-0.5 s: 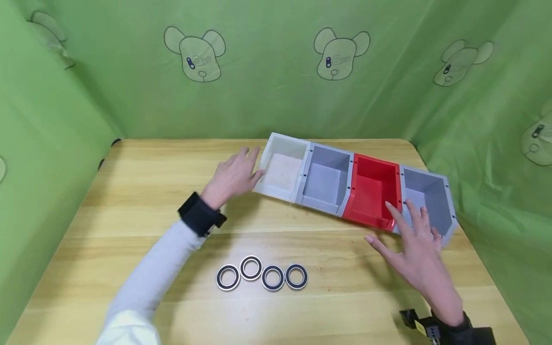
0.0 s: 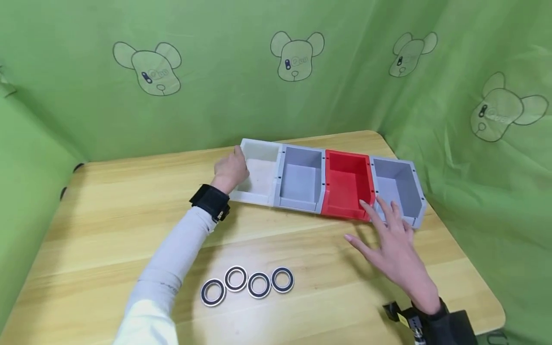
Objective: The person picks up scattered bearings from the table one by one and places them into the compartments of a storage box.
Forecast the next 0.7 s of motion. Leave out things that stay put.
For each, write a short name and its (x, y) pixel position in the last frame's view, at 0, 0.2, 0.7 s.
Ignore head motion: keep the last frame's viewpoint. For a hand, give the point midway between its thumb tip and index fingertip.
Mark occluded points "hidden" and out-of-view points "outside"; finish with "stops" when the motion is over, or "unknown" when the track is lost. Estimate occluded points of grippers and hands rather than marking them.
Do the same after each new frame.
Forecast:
four-compartment storage box: hidden (321, 183) (299, 185)

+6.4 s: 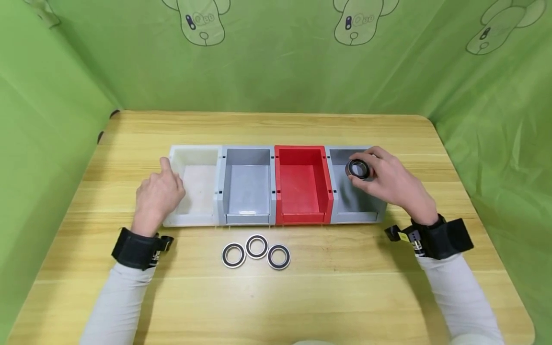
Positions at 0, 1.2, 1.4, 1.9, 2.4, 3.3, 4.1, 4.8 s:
black and silver bearing: (359, 170) (346, 175) stops
right hand: (353, 170) (341, 176) (341, 176) (341, 174) (308, 191) (273, 258) (275, 258) (278, 257)

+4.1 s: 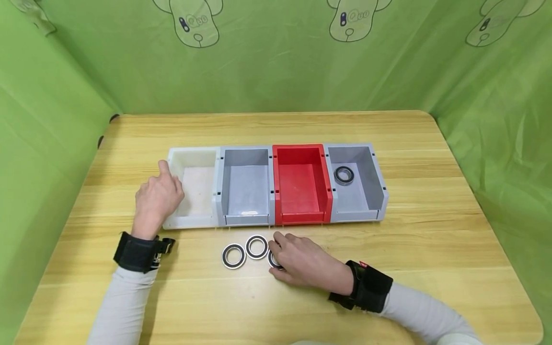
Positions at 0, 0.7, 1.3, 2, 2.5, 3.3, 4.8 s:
black and silver bearing: (279, 258) (281, 257) (291, 237) (308, 194) (303, 181) (296, 176) (292, 182)
right hand: (274, 259) (278, 257) (285, 239) (301, 197) (298, 183) (294, 179) (300, 171)

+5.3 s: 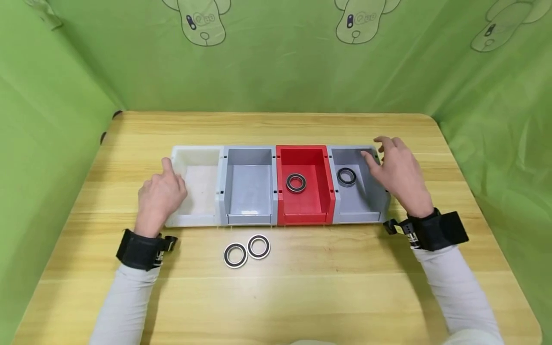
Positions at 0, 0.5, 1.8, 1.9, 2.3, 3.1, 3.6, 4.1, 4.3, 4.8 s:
black and silver bearing: (259, 246) (259, 246) (259, 247) (259, 246) (259, 243) (260, 239) (257, 215) (252, 192) (252, 185) (254, 179)

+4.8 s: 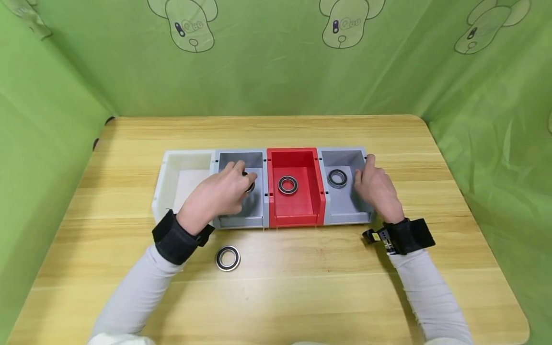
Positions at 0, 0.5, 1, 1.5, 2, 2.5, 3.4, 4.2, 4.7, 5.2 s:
black and silver bearing: (228, 259) (228, 259) (228, 259) (228, 259) (228, 259) (228, 259) (229, 257) (229, 257) (228, 256) (215, 244)
left hand: (250, 187) (253, 185) (254, 187) (252, 190) (254, 191) (247, 194) (238, 257) (238, 260) (236, 261) (226, 245)

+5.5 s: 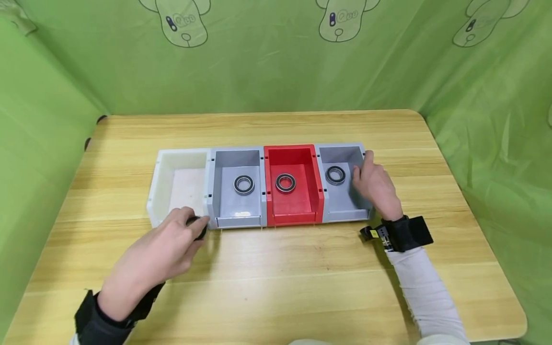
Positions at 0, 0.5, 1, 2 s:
black and silver bearing: (196, 228) (186, 208) (183, 190) (188, 176)
left hand: (210, 229) (196, 210) (193, 194) (199, 182)

